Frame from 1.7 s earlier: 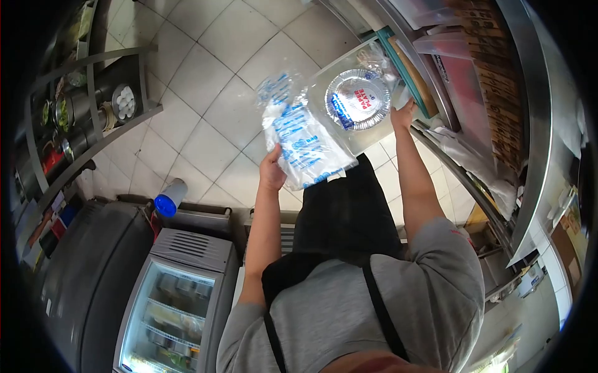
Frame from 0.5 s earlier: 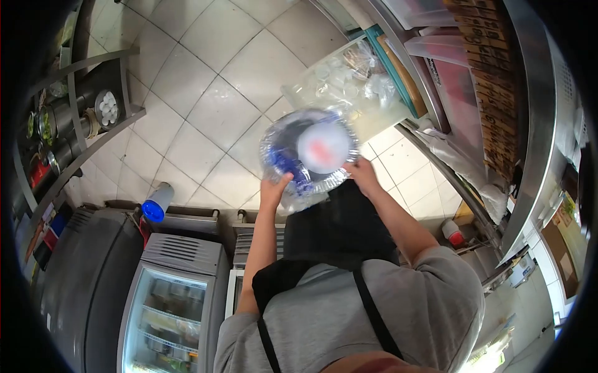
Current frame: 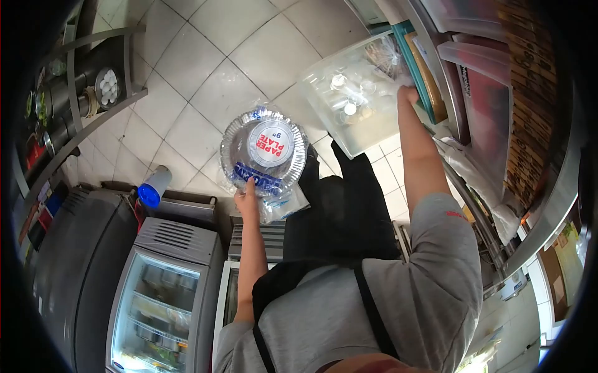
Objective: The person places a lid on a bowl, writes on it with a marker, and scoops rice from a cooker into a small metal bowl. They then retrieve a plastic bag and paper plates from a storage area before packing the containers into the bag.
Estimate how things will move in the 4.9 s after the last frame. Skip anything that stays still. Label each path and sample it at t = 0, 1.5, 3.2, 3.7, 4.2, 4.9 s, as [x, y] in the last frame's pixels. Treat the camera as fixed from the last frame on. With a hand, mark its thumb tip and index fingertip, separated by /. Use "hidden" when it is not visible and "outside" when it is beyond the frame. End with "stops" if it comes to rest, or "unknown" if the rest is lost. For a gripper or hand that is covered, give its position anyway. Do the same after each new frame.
clear plastic wrapper with blue print: [282, 205] [268, 164] [296, 132] [280, 141] [322, 201] [180, 365]
bundle of white plastic bags: [284, 207] [273, 166] [302, 142] [288, 157] [321, 225] [184, 304]
pack of silver paper plates: [263, 152] [304, 137] [398, 73] [399, 74] [399, 74] hidden
left hand: [250, 176]/[253, 180] [244, 164]/[248, 160] [283, 137]/[277, 120] [263, 156]/[245, 133] [243, 222]/[218, 126] unknown
right hand: [395, 81]/[413, 87] [377, 67]/[397, 46] [407, 92]/[403, 88] [398, 105]/[405, 102] [464, 105]/[467, 64] [497, 283]/[556, 97]

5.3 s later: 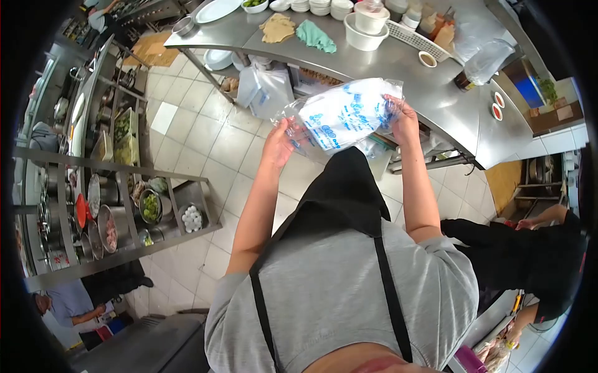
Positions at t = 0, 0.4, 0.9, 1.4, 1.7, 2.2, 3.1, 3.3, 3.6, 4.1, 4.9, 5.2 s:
clear plastic wrapper with blue print: [338, 117] [383, 106] [417, 99] [439, 96] stops
bundle of white plastic bags: [346, 114] [417, 108] [487, 122] [447, 91] [429, 81] [406, 88] [401, 85] [400, 86] [405, 78] [395, 58] [273, 80] [281, 67]
small white cup of brown sauce: [428, 59] [428, 59] [428, 59] [428, 59] [428, 59] [428, 59] [438, 63] [466, 84] [488, 114] stops
left hand: [286, 119]/[296, 116] [354, 79]/[360, 78] [389, 67]/[383, 61] [411, 57]/[400, 39] [413, 62]/[412, 69] [393, 66]/[387, 65] [386, 64]/[383, 63] [385, 65]/[382, 63] [388, 60]/[384, 58] [375, 46]/[373, 43] [244, 74]/[243, 67] [247, 60]/[251, 54]
right hand: [388, 103]/[385, 93] [446, 115]/[451, 107] [505, 126]/[510, 124] [457, 80]/[458, 75] [439, 61]/[435, 47] [434, 72]/[444, 68] [435, 64]/[456, 59] [462, 83]/[483, 81] [480, 109]/[498, 114] [476, 81]/[484, 81] [363, 40]/[360, 37] [318, 39]/[317, 37]

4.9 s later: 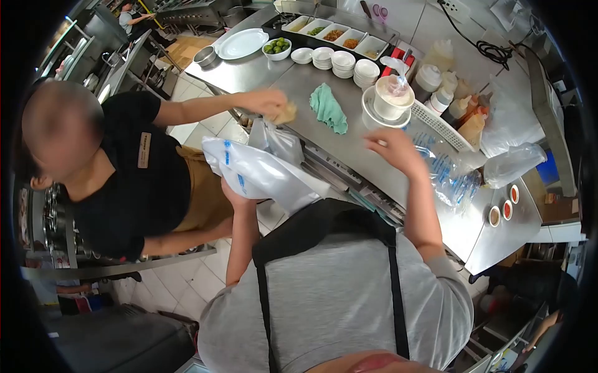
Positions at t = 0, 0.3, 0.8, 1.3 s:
bundle of white plastic bags: [263, 173] [273, 161] [370, 158] [495, 213]
left hand: [234, 164]/[236, 153] [238, 149]/[245, 139] [343, 135]/[345, 131] [483, 216]/[483, 200]
right hand: [369, 142]/[368, 135] [329, 116]/[327, 113] [392, 163]/[387, 155] [501, 237]/[506, 230]

